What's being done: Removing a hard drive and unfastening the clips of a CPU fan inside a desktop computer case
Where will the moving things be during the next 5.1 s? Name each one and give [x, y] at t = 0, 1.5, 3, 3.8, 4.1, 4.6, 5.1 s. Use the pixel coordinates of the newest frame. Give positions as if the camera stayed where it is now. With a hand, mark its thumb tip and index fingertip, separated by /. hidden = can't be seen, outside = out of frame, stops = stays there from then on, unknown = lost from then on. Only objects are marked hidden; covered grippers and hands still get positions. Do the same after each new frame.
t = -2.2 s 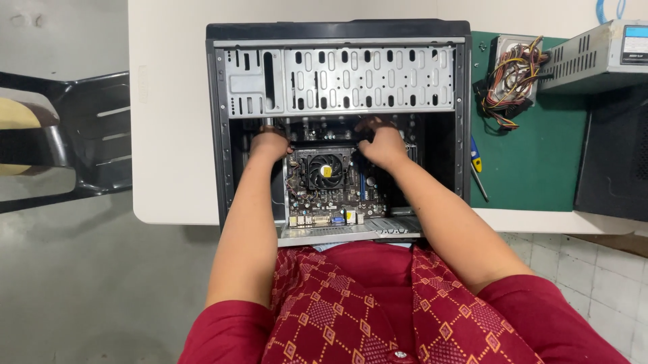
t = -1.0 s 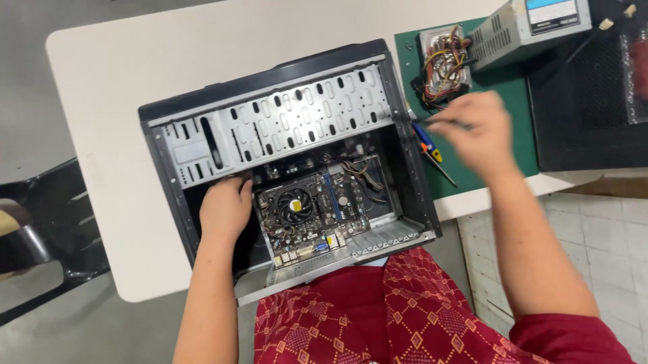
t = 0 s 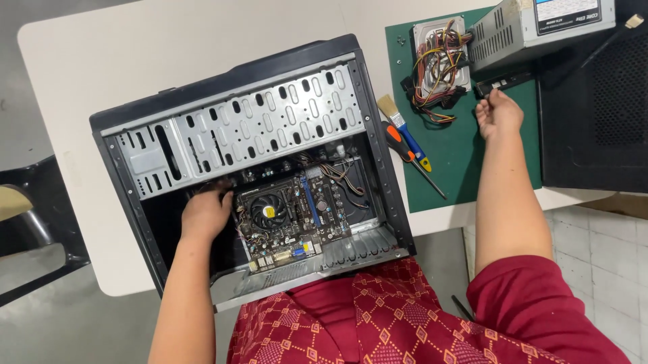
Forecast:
black RAM stick: [504, 82] [495, 97] stops
left hand: [231, 195]/[225, 192] [255, 202]/[241, 201] stops
right hand: [493, 89]/[494, 89] [331, 205]/[330, 203] [325, 203]/[326, 202] [329, 212]/[327, 213] [331, 212]/[329, 213] [330, 212]/[329, 208] [328, 211]/[330, 205]

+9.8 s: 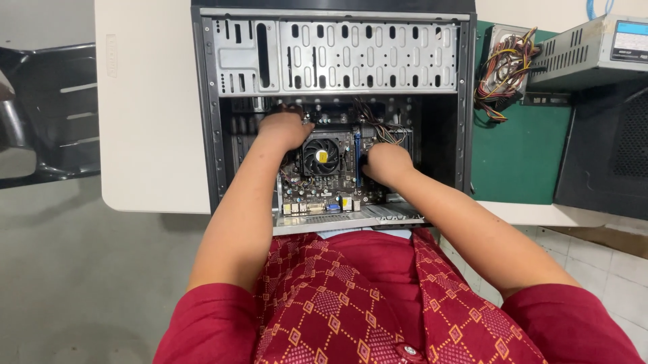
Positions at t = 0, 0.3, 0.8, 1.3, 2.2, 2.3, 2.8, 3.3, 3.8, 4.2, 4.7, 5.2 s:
silver coin cell battery: hidden hidden hidden hidden [498, 49] [483, 48] hidden hidden hidden hidden hidden [474, 45]
right hand: [366, 170]/[377, 167] [367, 171]/[378, 167] [368, 168]/[380, 168] [365, 167]/[379, 170] [501, 50]/[502, 57] [488, 48]/[488, 54] [479, 39]/[476, 44] [479, 49]/[476, 53] [465, 43]/[467, 43] [464, 47]/[465, 43] [464, 51]/[464, 41] [521, 18]/outside

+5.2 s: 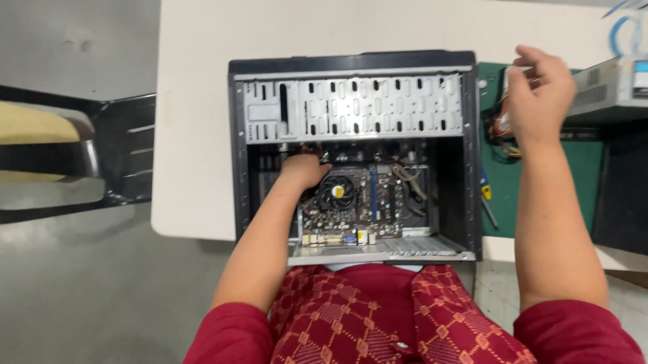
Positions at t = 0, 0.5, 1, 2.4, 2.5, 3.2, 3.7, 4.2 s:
left hand: [332, 165]/[316, 165] [319, 174]/[309, 170] [307, 193]/[305, 190] [306, 178]/[307, 186] [305, 179]/[307, 186] [314, 184]/[312, 179] [324, 181]/[320, 178] [336, 188]/[322, 179]
right hand: [518, 70]/[517, 49] [363, 204]/[359, 172] [347, 219]/[343, 175] [349, 221]/[346, 176] [349, 220]/[345, 176] [349, 220]/[345, 175] [349, 220]/[345, 176] [363, 214]/[358, 181]

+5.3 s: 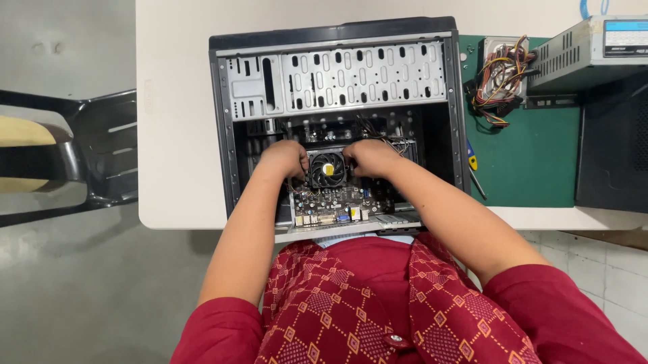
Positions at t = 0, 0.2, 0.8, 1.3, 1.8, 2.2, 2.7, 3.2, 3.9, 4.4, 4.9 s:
left hand: [303, 179]/[301, 171] [304, 178]/[302, 171] [303, 175]/[299, 168] [303, 179]/[297, 173] [304, 178]/[296, 171] [305, 174]/[303, 169] [302, 166]/[303, 167] [300, 167]/[297, 175] [306, 185]/[301, 175] [308, 162]/[309, 168] [313, 189]/[309, 182]
right hand: [357, 173]/[350, 166] [357, 174]/[349, 164] [356, 174]/[351, 166] [355, 173]/[353, 168] [356, 172]/[349, 162] [353, 174]/[352, 164] [353, 175]/[352, 163] [353, 173]/[358, 172] [347, 172]/[354, 174] [348, 162]/[356, 173] [350, 165]/[355, 173]

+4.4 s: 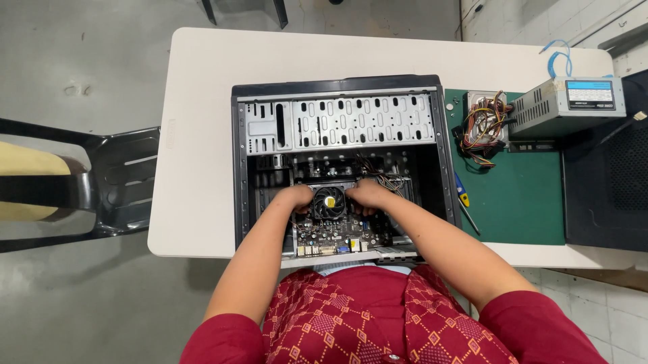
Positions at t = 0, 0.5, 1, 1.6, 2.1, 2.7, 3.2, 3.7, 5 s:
left hand: [309, 197]/[309, 202] [313, 222]/[309, 216] [303, 215]/[302, 211] [307, 207]/[305, 202] [308, 208]/[305, 202] [308, 206]/[303, 199] [311, 205]/[297, 202] [307, 203]/[298, 207] [306, 197]/[300, 201]
right hand: [346, 196]/[353, 207] [348, 199]/[353, 207] [346, 194]/[350, 202] [353, 208]/[347, 198] stops

